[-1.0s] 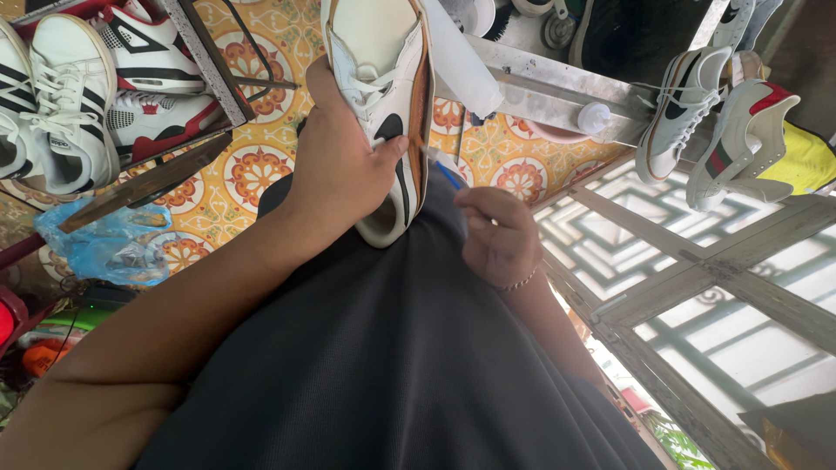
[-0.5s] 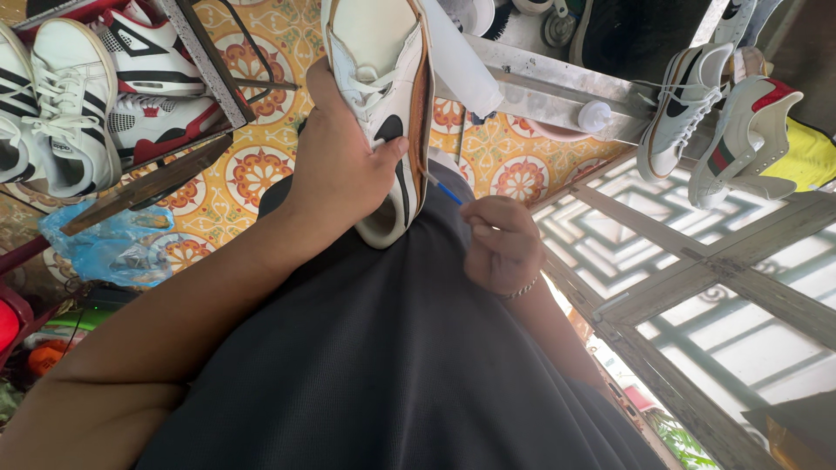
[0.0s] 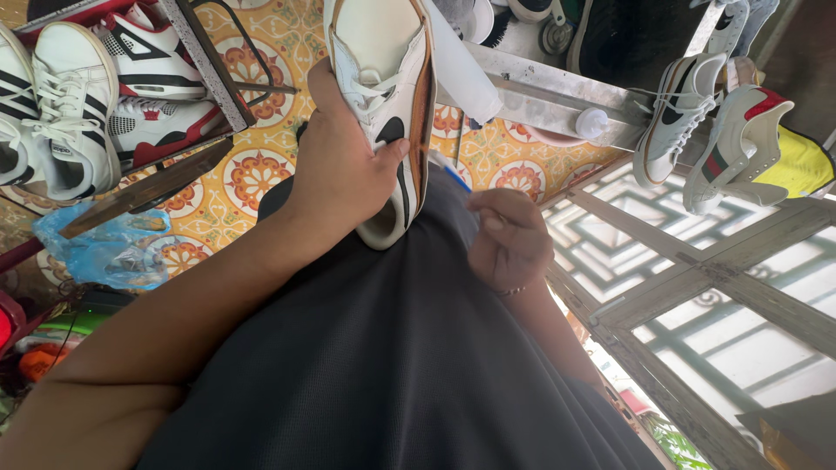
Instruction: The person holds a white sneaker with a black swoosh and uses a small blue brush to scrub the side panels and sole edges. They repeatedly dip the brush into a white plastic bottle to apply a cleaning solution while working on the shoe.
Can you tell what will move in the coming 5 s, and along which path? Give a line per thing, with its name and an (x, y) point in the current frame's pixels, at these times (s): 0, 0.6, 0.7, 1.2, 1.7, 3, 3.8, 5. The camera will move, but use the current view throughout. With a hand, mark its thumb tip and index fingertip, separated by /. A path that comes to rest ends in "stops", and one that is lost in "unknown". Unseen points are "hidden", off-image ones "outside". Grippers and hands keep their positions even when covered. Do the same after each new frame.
left hand: (402, 139)/(338, 58) (401, 141)/(334, 59) (401, 140)/(336, 58) (401, 139)/(334, 57) (401, 137)/(338, 55) (398, 135)/(330, 52) (402, 135)/(310, 41) (404, 136)/(319, 41)
right hand: (490, 208)/(496, 216) (491, 203)/(505, 214) (491, 199)/(505, 210) (488, 211)/(502, 219) (483, 207)/(505, 217) (478, 208)/(496, 218) (474, 192)/(487, 202) (499, 193)/(516, 203)

